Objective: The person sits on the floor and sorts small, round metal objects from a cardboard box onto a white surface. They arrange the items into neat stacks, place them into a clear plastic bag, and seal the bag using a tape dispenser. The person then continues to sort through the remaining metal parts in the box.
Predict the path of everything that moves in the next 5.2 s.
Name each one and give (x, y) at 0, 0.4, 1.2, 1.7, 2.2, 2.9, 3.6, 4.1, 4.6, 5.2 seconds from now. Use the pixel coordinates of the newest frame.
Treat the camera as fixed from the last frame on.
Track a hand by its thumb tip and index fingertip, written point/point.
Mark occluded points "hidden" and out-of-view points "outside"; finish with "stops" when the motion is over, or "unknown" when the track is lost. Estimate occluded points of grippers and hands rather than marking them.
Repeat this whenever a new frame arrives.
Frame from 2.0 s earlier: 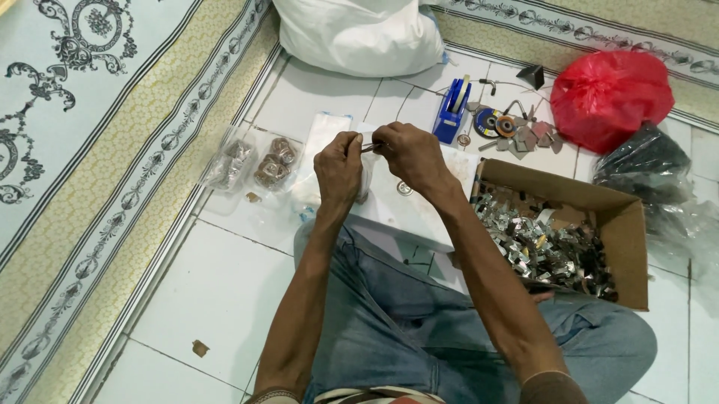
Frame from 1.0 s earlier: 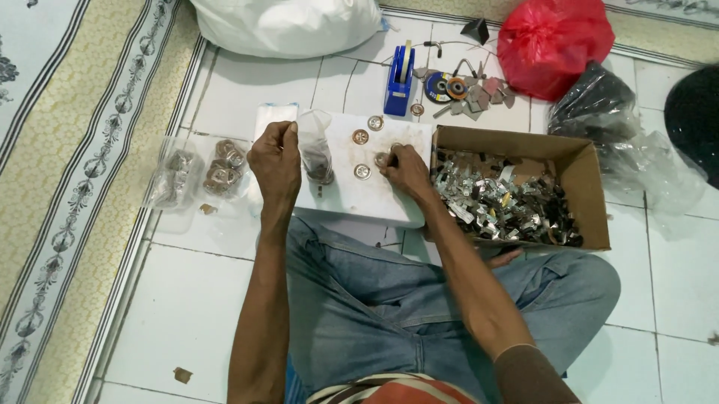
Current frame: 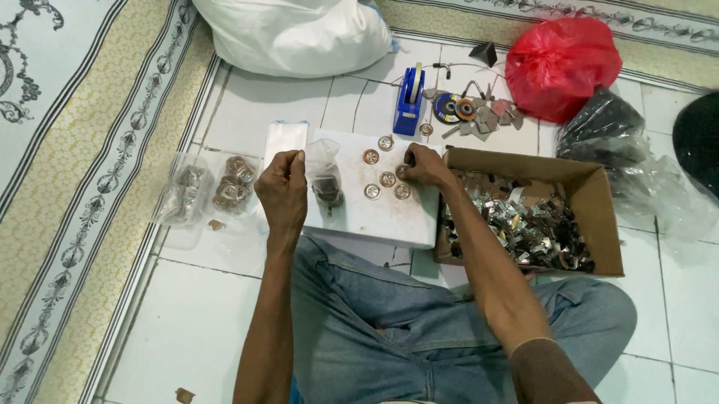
clear plastic bag: (325, 174) (325, 171) (324, 169) (325, 176) (321, 177) (319, 180) (319, 183) (318, 186) (317, 184) (385, 185)
round metal disc: (403, 172) (391, 138) (373, 156) (334, 147) hidden hidden hidden hidden hidden hidden
round metal disc: (385, 143) (387, 142) (372, 158) (335, 149) hidden hidden hidden hidden hidden hidden
round copper-tinted metal disc: (371, 156) (371, 156) (371, 161) (336, 152) hidden hidden hidden hidden hidden hidden
round metal disc: (402, 191) (402, 191) (402, 191) (402, 191) (402, 191) (392, 182) (374, 194) (323, 155) hidden hidden
round metal disc: (388, 178) (388, 178) (388, 178) (388, 178) (388, 178) (390, 185) (374, 195) (323, 156) hidden hidden
round metal disc: (372, 191) (372, 191) (372, 191) (372, 191) (372, 191) (372, 191) (372, 197) (321, 158) hidden hidden
left hand: (298, 156)/(305, 159) (290, 154)/(298, 157) (307, 149)/(312, 150) (309, 147)/(315, 147) (294, 150)/(302, 150) (294, 154)/(301, 153) (296, 157)/(304, 156) (301, 156)/(310, 154) (312, 148)/(317, 151) (375, 195)/(333, 144)
right hand: (406, 173)/(407, 161) (386, 145)/(386, 136) (371, 163)/(378, 148) (332, 155)/(340, 143) (400, 169)/(398, 160) (388, 187)/(393, 173) (369, 201)/(375, 185) (324, 159)/(328, 152) (332, 165)/(329, 159) (382, 151)/(388, 149)

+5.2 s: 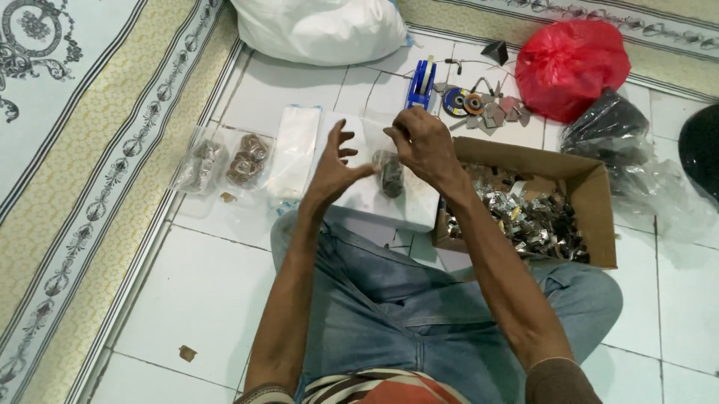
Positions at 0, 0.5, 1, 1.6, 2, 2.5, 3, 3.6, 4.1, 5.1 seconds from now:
clear plastic bag: (389, 164) (405, 158) (417, 178) (390, 178) (394, 181) (394, 179) (388, 177) stops
left hand: (379, 170)/(343, 121) (404, 183)/(404, 148) (400, 194)/(406, 164) (373, 175)/(386, 157) (408, 177)/(406, 160) (405, 177)/(396, 152) (400, 186)/(408, 166) (377, 233)/(383, 188) (382, 217)/(377, 217) (376, 221)/(369, 214)
right hand: (388, 131)/(394, 129) (414, 151)/(424, 144) (409, 189)/(420, 192) (406, 217)/(401, 192) (407, 207)/(411, 205) (404, 212)/(402, 218) (389, 224)/(388, 229) (405, 215)/(390, 228) (399, 228)/(401, 234) (413, 237)/(402, 207)

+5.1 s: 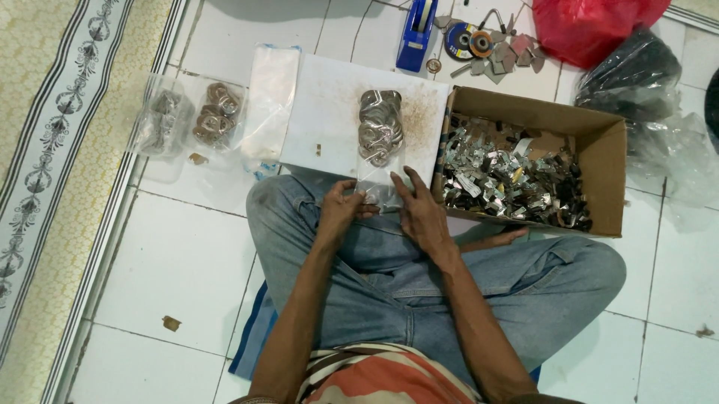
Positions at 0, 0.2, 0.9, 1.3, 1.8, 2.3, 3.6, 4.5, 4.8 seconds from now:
clear plastic bag: (380, 138) (379, 138) (380, 135) (381, 132) (382, 129) (381, 125) stops
left hand: (364, 192)/(358, 182) (353, 197)/(345, 188) (367, 180)/(362, 176) (363, 175)/(354, 172) (383, 191)/(378, 161) (377, 141)/(370, 135) (381, 163)/(381, 139) stops
right hand: (406, 207)/(395, 175) (400, 201)/(389, 192) (395, 184)/(402, 179) (393, 194)/(384, 174) (394, 175)/(391, 179) (392, 139)/(395, 136) (384, 155)/(386, 137) (427, 63)/(428, 60) (421, 42)/(425, 44)

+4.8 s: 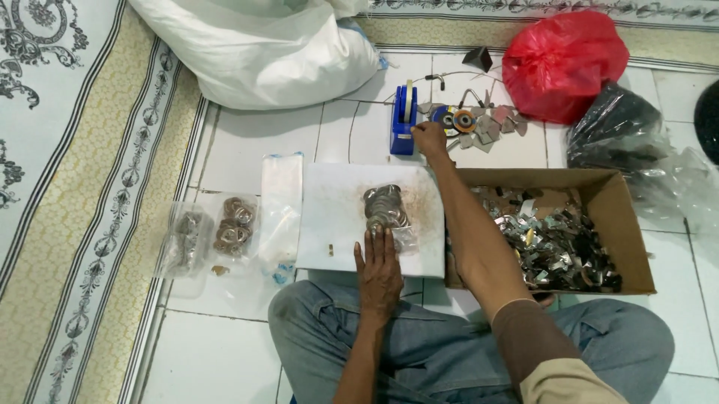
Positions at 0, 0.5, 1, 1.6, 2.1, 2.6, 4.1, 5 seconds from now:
right hand: (409, 128)/(414, 128) (406, 129)/(414, 134) (407, 137)/(411, 137) (405, 141)/(412, 145) (409, 143)/(415, 146) (411, 142)/(415, 146) (406, 142)/(412, 146) (403, 170)/(406, 167)

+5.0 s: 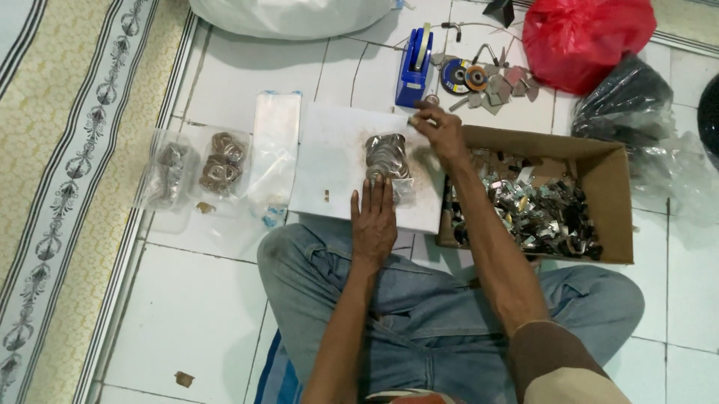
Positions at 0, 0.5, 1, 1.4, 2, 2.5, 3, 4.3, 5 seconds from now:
clear plastic bag: (388, 162) (387, 161) (388, 161) (387, 160) (386, 161) (388, 165) (381, 156) (413, 167) (267, 168)
left hand: (391, 204)/(389, 179) (392, 205)/(386, 180) (393, 205)/(390, 182) (391, 207)/(392, 183) (392, 206)/(393, 183) (391, 205)/(380, 179) (385, 163)/(365, 157) (407, 182)/(395, 164) (261, 174)/(257, 179)
right hand: (409, 120)/(412, 116) (395, 177)/(395, 175) (392, 179)/(390, 176) (390, 178)/(391, 173) (398, 168)/(406, 161) (428, 166)/(423, 150) (391, 193)/(388, 163) (439, 155)/(438, 161) (270, 161)/(283, 142)

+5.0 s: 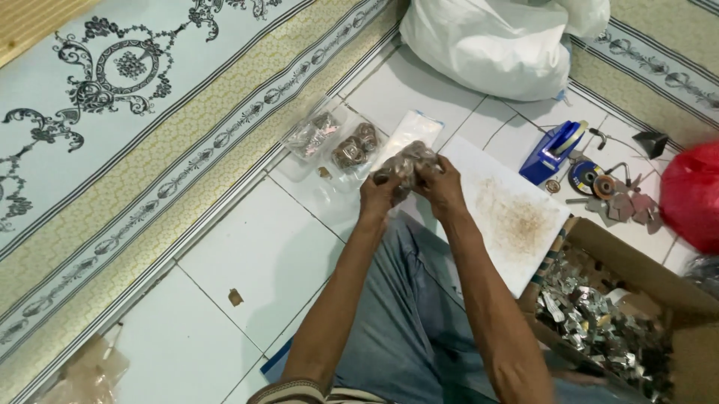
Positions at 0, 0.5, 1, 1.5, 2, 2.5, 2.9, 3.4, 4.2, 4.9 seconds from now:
clear plastic bag: (408, 166) (358, 148) stops
left hand: (410, 168)/(395, 171) (363, 149)/(337, 153) (357, 179)/(359, 162) (377, 177)/(363, 154) (487, 213)/(475, 175) (553, 293)/(563, 292) (548, 292)/(545, 301) (541, 296)/(538, 300) (545, 297)/(542, 305) (538, 301)/(535, 307)
right hand: (416, 161)/(429, 153) (367, 143)/(378, 136) (374, 172)/(374, 155) (389, 162)/(400, 147) (501, 204)/(518, 192) (607, 308)/(602, 295) (567, 301)/(563, 279) (558, 288)/(571, 273) (583, 295)/(579, 294) (597, 291)/(592, 291)

